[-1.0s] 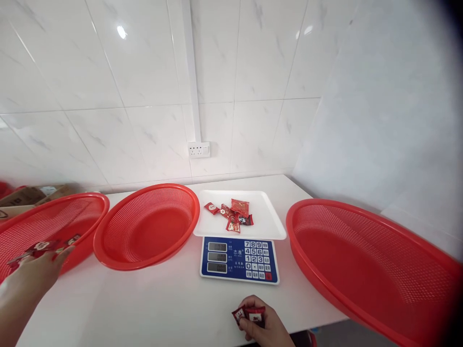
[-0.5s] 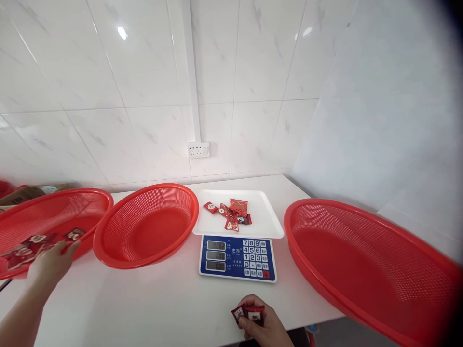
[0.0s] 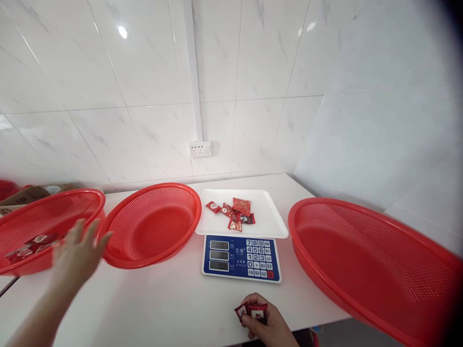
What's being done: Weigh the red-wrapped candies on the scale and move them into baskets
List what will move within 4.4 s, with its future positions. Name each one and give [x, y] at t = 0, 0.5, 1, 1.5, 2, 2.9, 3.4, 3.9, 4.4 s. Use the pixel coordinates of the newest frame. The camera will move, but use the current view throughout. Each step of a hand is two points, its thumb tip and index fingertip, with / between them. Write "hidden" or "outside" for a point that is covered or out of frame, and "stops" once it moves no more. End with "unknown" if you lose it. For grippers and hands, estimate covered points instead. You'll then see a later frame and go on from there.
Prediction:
red plastic basket: [150, 224] [139, 214] stops
small red candy with white circle: [213, 206] [213, 206] [217, 209] [206, 206] [160, 221] stops
red patterned candy: [228, 209] [228, 209] [228, 209] [228, 209] [228, 209] [174, 205] [168, 220] stops
red and white candy: [235, 226] [235, 226] [235, 226] [235, 226] [235, 226] [235, 226] [235, 226] [234, 227] [241, 282]
long red candy with white label: [257, 312] [256, 312] [255, 308] [253, 307] [253, 306] [254, 308] [254, 308] [256, 306] [272, 290]
small red candy with white label: [241, 311] [240, 311] [240, 307] [237, 306] [237, 305] [238, 307] [238, 308] [240, 305] [258, 283]
right hand: [240, 314]/[241, 310] [239, 314]/[241, 308] [239, 309]/[239, 303] [237, 308]/[239, 302] [237, 308]/[239, 303] [238, 311]/[239, 306] [238, 310]/[239, 305] [241, 309]/[240, 297] [252, 285]/[248, 278]

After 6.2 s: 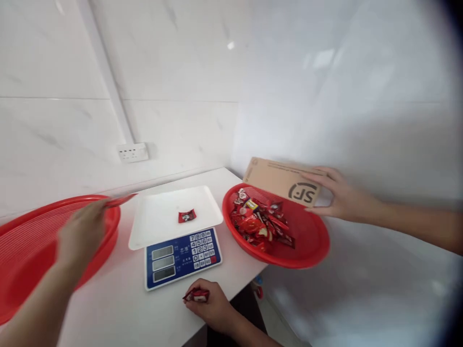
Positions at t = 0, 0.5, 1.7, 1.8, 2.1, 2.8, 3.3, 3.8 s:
orange-red square packet: [126, 237] [33, 286] stops
long red candy with white label: [200, 296] [198, 294] [197, 266] [195, 257] [179, 207] [165, 220] stops
small red candy with white label: [188, 298] [186, 295] [181, 270] [179, 263] [170, 211] [179, 211] stops
right hand: [184, 304]/[185, 298] [184, 304]/[184, 295] [182, 275]/[183, 266] [178, 263]/[177, 260] [165, 213]/[169, 211] [177, 180]/[173, 181] [201, 215]/[197, 208] [251, 229]/[248, 227]

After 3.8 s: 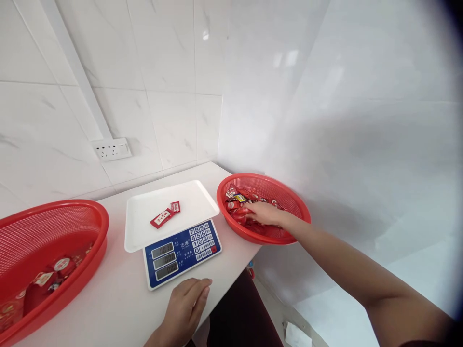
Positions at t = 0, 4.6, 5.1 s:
right hand: [246, 216]/[243, 214] [270, 224]/[261, 207] [270, 211]/[271, 211]

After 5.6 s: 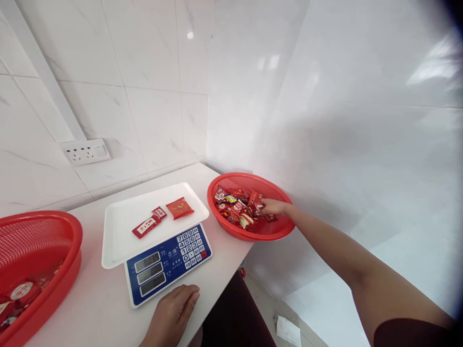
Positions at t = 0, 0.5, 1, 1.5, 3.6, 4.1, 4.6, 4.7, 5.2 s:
dark red candy with white characters: hidden [203, 206] [157, 231] stops
dark red candy with white characters: hidden [215, 218] [181, 215] [173, 225] stops

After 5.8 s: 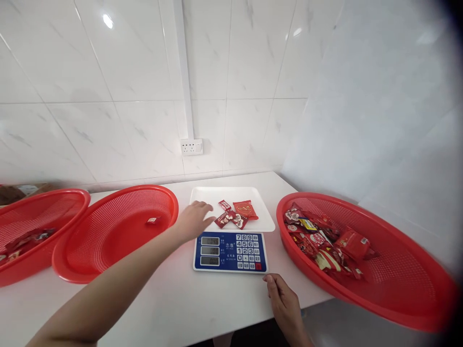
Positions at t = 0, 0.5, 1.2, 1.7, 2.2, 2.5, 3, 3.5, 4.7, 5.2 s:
small red candy with white label: [225, 205] [225, 205] [221, 205] [167, 201] [127, 248] stops
orange-red square packet: [245, 209] [245, 209] [245, 209] [245, 209] [245, 209] [245, 209] [249, 211] [180, 190] hidden hidden
dark red candy with white characters: [224, 220] [183, 202] [162, 226] [144, 247] stops
dark red candy with white characters: [238, 221] [238, 221] [238, 221] [238, 221] [241, 221] [191, 198] [146, 236] stops
left hand: [213, 216]/[211, 211] [180, 207]/[184, 201] [220, 209]/[221, 205] [170, 205]/[178, 200] [236, 222]/[244, 217] [190, 203]/[190, 202] [248, 222]/[249, 210] [172, 200]/[181, 187] [215, 269]/[219, 262] [215, 267]/[219, 261]

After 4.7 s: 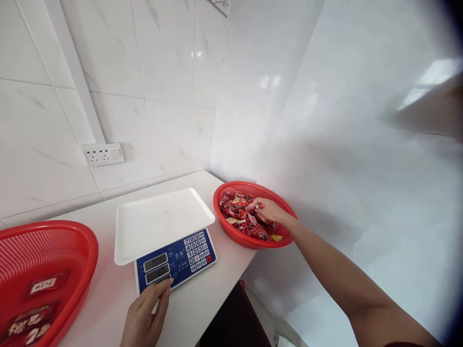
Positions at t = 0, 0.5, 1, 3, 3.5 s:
bunch of pink and red candies: hidden [254, 208] [185, 209] [160, 222] [160, 222]
red and gold candy: hidden hidden hidden [249, 201] [191, 203]

